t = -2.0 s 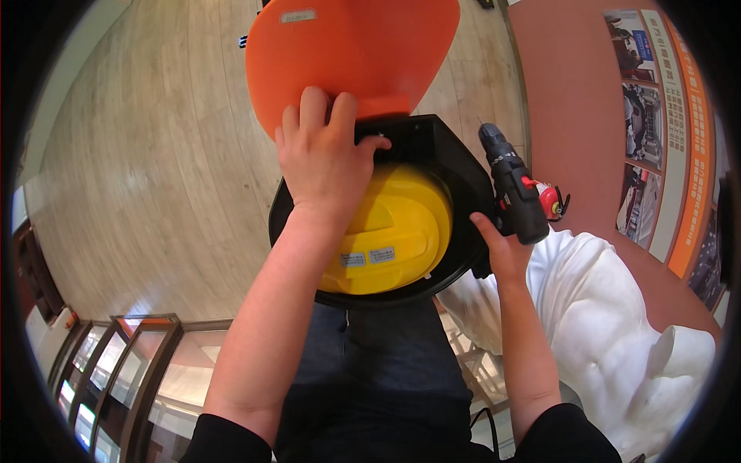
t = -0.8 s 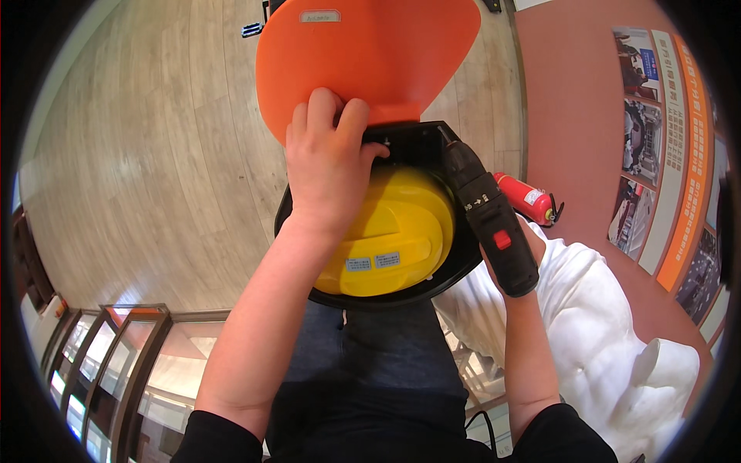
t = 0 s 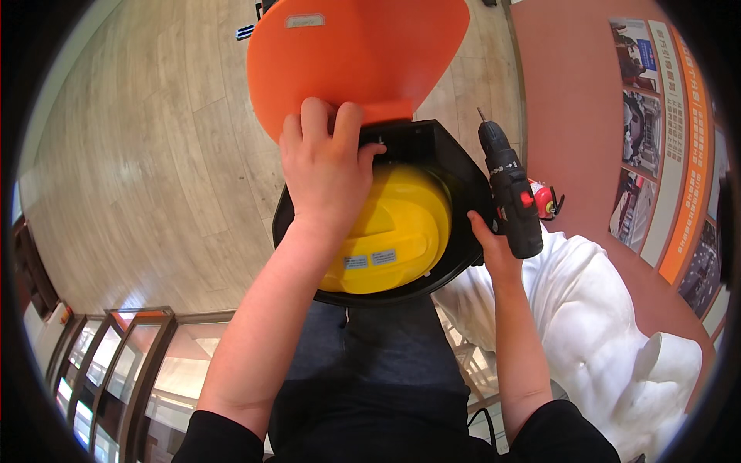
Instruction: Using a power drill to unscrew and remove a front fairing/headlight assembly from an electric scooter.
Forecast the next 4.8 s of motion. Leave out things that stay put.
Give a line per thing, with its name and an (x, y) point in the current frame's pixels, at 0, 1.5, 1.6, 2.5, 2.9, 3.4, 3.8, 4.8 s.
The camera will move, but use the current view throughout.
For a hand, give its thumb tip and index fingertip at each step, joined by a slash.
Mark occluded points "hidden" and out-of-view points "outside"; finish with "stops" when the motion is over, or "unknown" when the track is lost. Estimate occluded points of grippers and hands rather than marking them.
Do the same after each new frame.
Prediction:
black cordless power drill: (511, 194) (492, 211) (492, 213) (484, 212) (483, 203) stops
left hand: (368, 144)/(354, 126) (362, 159)/(312, 150) (363, 160)/(313, 151) (361, 167)/(314, 165) (357, 159)/(310, 156) (354, 160)/(307, 153) (359, 160)/(310, 156) (360, 164)/(312, 164)
right hand: (468, 215)/(491, 189) (459, 229)/(477, 211) (458, 228)/(477, 210) (447, 229)/(464, 201) (446, 223)/(465, 196) (447, 214)/(465, 199) (449, 216)/(466, 199) (452, 219)/(467, 207)

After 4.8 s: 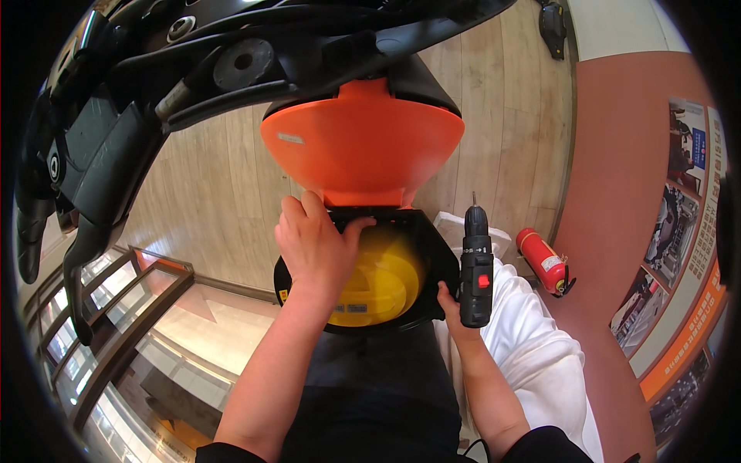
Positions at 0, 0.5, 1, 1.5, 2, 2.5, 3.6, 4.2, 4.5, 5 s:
black cordless power drill: (476, 271) (476, 271) (476, 270) (478, 272) (481, 293) (458, 346) (428, 335) (469, 277) (483, 224) (476, 237)
black scooter basket with yellow helmet: (367, 271) (367, 271) (368, 271) (371, 269) (375, 276) (366, 330) (351, 333) (342, 336) (344, 336) (336, 315)
left hand: (362, 219)/(319, 213) (364, 220)/(320, 209) (363, 220)/(320, 205) (363, 214)/(320, 196) (373, 212)/(325, 197) (364, 293)/(330, 289) (309, 310)/(328, 289) (298, 310)/(323, 295) (308, 309)/(328, 297) (290, 287)/(303, 277)
right hand: (440, 281)/(456, 275) (440, 286)/(460, 270) (443, 283)/(461, 275) (444, 282)/(462, 274) (452, 289)/(475, 268) (433, 349)/(450, 335) (413, 352)/(431, 335) (446, 276)/(456, 268) (467, 212)/(474, 211) (462, 226)/(465, 231)

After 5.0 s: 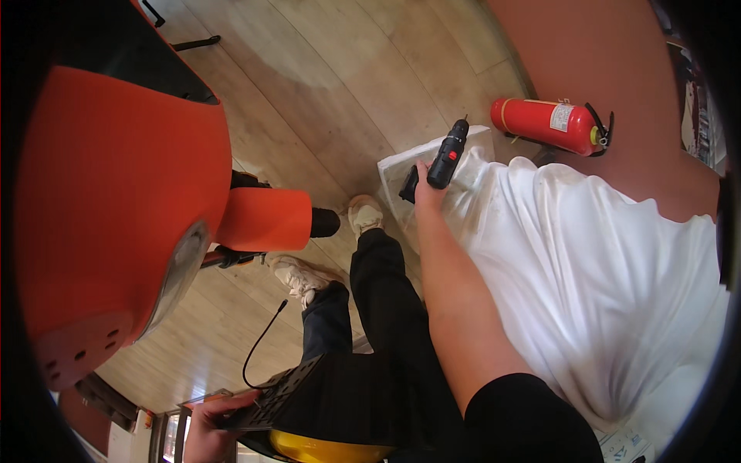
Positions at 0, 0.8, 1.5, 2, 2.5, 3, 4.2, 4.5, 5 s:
black cordless power drill: (443, 160) (443, 200) (428, 208) stops
black scooter basket with yellow helmet: (330, 414) (311, 411) (309, 425) outside outside outside (179, 215) (184, 180) (189, 185)
left hand: (245, 422)/(251, 400) (231, 426)/(231, 398) (241, 425)/(248, 392) (234, 460)/(245, 430) outside outside (185, 439)/(172, 411) (161, 436)/(149, 410) (163, 438)/(150, 412)
right hand: (418, 160)/(428, 163) (421, 190)/(439, 188) (353, 259)/(356, 261) outside/(254, 462) unknown

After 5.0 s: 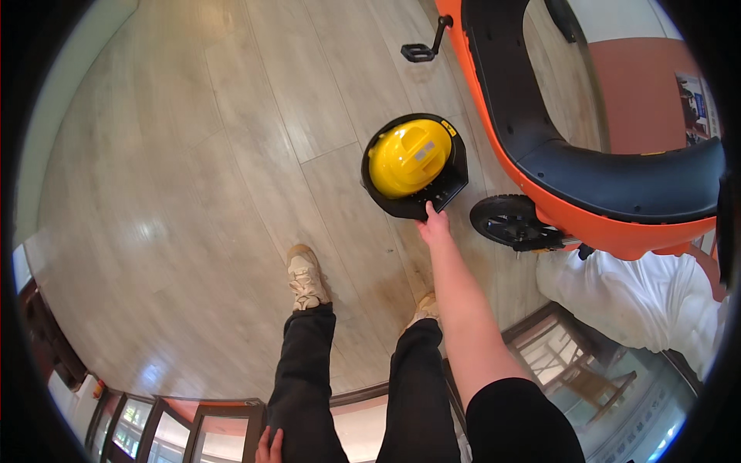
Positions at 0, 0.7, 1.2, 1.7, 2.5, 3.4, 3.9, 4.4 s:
left hand: outside/(279, 428) (119, 301)/(124, 280) (76, 199)/(86, 204) unknown

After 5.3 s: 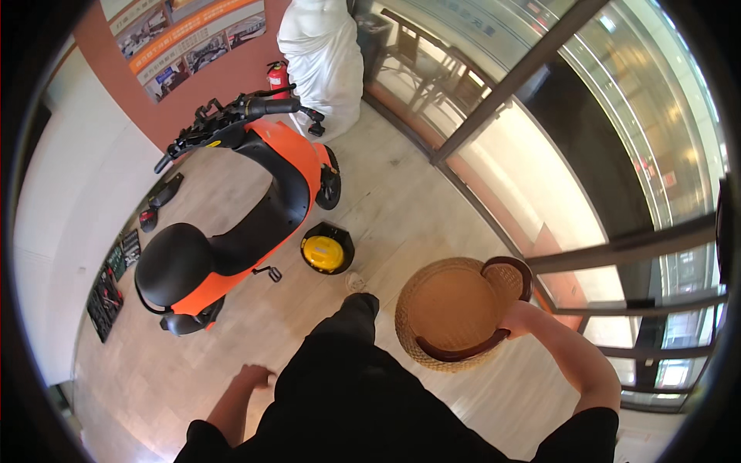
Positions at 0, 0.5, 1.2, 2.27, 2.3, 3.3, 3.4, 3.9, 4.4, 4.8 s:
wicker chair with dark wooden rim: (457, 313) (433, 173) (387, 141) (416, 169) (416, 169) (388, 169) stops
left hand: (269, 382)/(267, 375) (569, 123)/(567, 116) (484, 344)/(480, 347) (480, 300)/(477, 302) (480, 300)/(477, 303) (464, 274)/(467, 278) (453, 260)/(458, 268) (465, 237)/(473, 242) (417, 168)/(418, 172) (362, 202)/(359, 202)
right hand: (504, 336)/(499, 330) (484, 175)/(469, 172) (424, 123)/(418, 123) (464, 148)/(465, 149) (464, 147)/(466, 149) (454, 171)/(461, 165) (450, 161)/(457, 155) (441, 122)/(443, 114) (375, 114)/(374, 109) (334, 139)/(324, 138)

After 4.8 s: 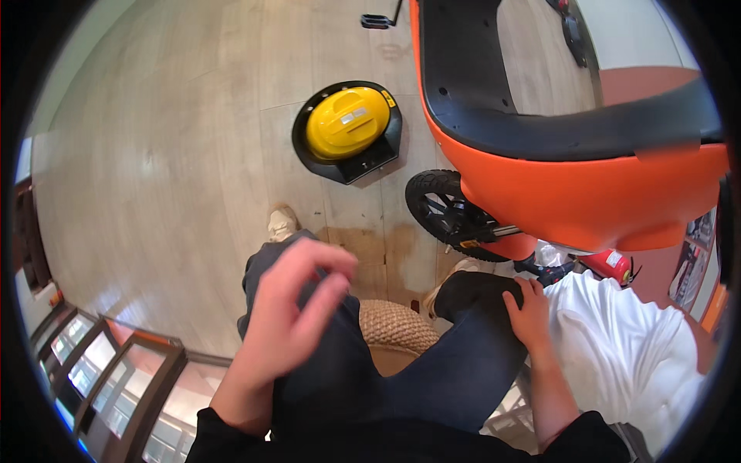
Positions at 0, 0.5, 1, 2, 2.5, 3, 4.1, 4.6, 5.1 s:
black scooter basket with yellow helmet: (347, 131) (347, 131) (347, 131) (347, 131) (351, 130) (330, 228) (336, 324) (336, 317) (399, 386)
left hand: (344, 287)/(350, 277) outside (270, 335)/(265, 309) (291, 337)/(273, 298) (292, 333)/(280, 297) (241, 326)/(225, 301) (308, 329)/(280, 324) (306, 347)/(279, 344) (301, 320)/(289, 306)
right hand: (506, 295)/(517, 279) (516, 303)/(529, 290) (502, 341)/(535, 330) (365, 168)/(367, 179) (363, 163)/(368, 160) (384, 229)/(385, 225) (385, 332)/(377, 297) (429, 279)/(369, 250) (359, 368)/(308, 356)

